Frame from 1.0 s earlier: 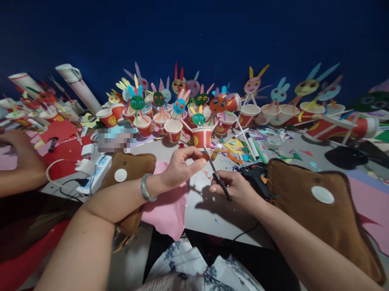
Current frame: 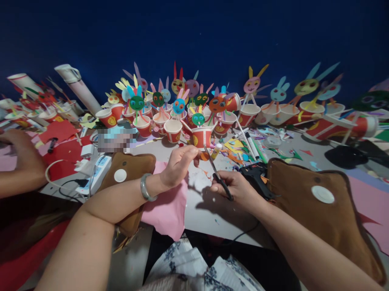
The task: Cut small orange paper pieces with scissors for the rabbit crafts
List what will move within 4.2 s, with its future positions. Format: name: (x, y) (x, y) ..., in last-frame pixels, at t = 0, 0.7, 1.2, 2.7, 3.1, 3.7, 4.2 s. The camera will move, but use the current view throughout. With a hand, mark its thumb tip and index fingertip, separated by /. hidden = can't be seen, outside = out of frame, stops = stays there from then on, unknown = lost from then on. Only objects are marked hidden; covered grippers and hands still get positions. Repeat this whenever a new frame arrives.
black-handled scissors: (217, 174) (217, 173) (217, 173) (227, 166) (233, 164) (220, 171) (217, 171)
small orange paper piece: (202, 155) (204, 158) (204, 157) (212, 177) (216, 173) (212, 158) (213, 164)
left hand: (198, 149)/(202, 159) (205, 159)/(201, 161) (205, 158)/(200, 161) (208, 177)/(206, 182) (219, 176)/(211, 177) (214, 158)/(209, 163) (214, 161)/(210, 166)
right hand: (206, 186)/(219, 189) (207, 185)/(220, 189) (206, 183)/(221, 190) (212, 178)/(219, 185) (215, 172)/(221, 181) (208, 186)/(211, 177) (207, 186)/(210, 184)

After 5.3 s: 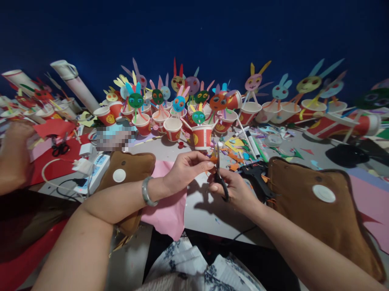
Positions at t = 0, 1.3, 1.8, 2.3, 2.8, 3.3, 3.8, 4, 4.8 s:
small orange paper piece: (215, 162) (212, 160) (211, 159) (209, 157) (210, 157) (209, 157) (207, 156) stops
left hand: (215, 163)/(212, 165) (213, 162)/(206, 163) (209, 161)/(206, 160) (204, 150)/(206, 160) (211, 159)/(205, 158) (208, 158)/(204, 158) (203, 153)/(203, 158) (207, 155)/(204, 157) (203, 156)/(201, 155)

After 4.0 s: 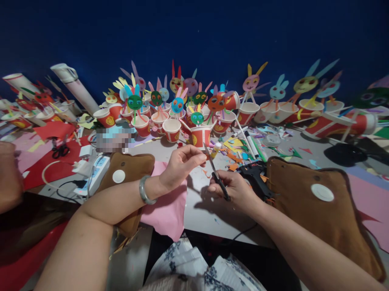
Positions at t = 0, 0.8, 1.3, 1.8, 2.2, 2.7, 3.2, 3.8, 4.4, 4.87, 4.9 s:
black-handled scissors: (215, 172) (215, 173) (230, 164) (235, 164) (233, 165) (218, 175) stops
small orange paper piece: (205, 155) (203, 155) (209, 161) (215, 171) (215, 175) (209, 161) stops
left hand: (205, 155)/(202, 158) (202, 157)/(200, 156) (208, 159)/(208, 163) (215, 171)/(211, 174) (215, 176)/(212, 177) (211, 161)/(205, 163) (208, 163)/(205, 164) stops
right hand: (204, 185)/(215, 189) (203, 188)/(216, 191) (211, 175)/(216, 177) (213, 172)/(219, 177) (214, 174)/(219, 179) (204, 191)/(212, 184) (204, 190)/(212, 189) (204, 191)/(212, 189) (204, 189)/(213, 189) stops

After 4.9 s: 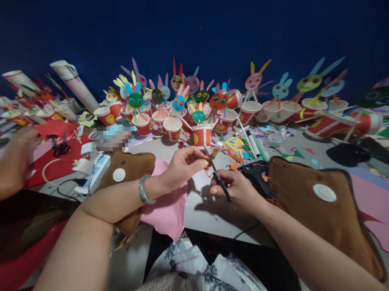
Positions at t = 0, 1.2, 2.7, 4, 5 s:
black-handled scissors: (217, 172) (239, 163) (219, 170) (217, 172) (231, 166)
small orange paper piece: (209, 161) (217, 171) (211, 159) (209, 159) (215, 170)
left hand: (210, 162)/(205, 161) (214, 164)/(213, 172) (211, 160)/(208, 164) (209, 161)/(207, 163) (215, 170)/(211, 173)
right hand: (205, 188)/(216, 190) (216, 173)/(222, 178) (211, 185)/(213, 185) (207, 188)/(214, 189) (212, 176)/(218, 178)

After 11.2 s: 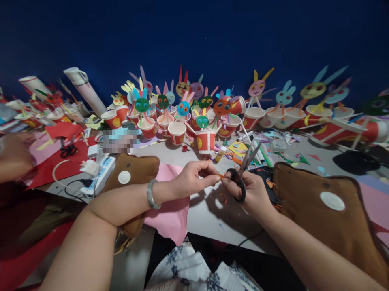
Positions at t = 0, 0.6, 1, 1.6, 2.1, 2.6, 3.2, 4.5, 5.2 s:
black-handled scissors: (240, 173) (241, 173) (240, 173) (241, 173) (241, 173) (242, 173) (242, 173) (240, 174) (222, 179)
small orange paper piece: (221, 176) (222, 176) (222, 177) (222, 176) (222, 176) (222, 176) (222, 176) (222, 176) (213, 162)
left hand: (222, 178)/(217, 179) (222, 177)/(217, 178) (223, 178)/(217, 179) (222, 177)/(217, 178) (224, 179)/(217, 179) (224, 179)/(217, 180) (223, 179)/(217, 180) (223, 179)/(217, 180) (213, 164)/(208, 165)
right hand: (219, 179)/(225, 182) (220, 179)/(226, 181) (219, 180)/(225, 181) (220, 179)/(226, 181) (219, 180)/(226, 181) (219, 181)/(227, 181) (219, 182)/(226, 182) (219, 181)/(225, 181) (210, 192)/(217, 193)

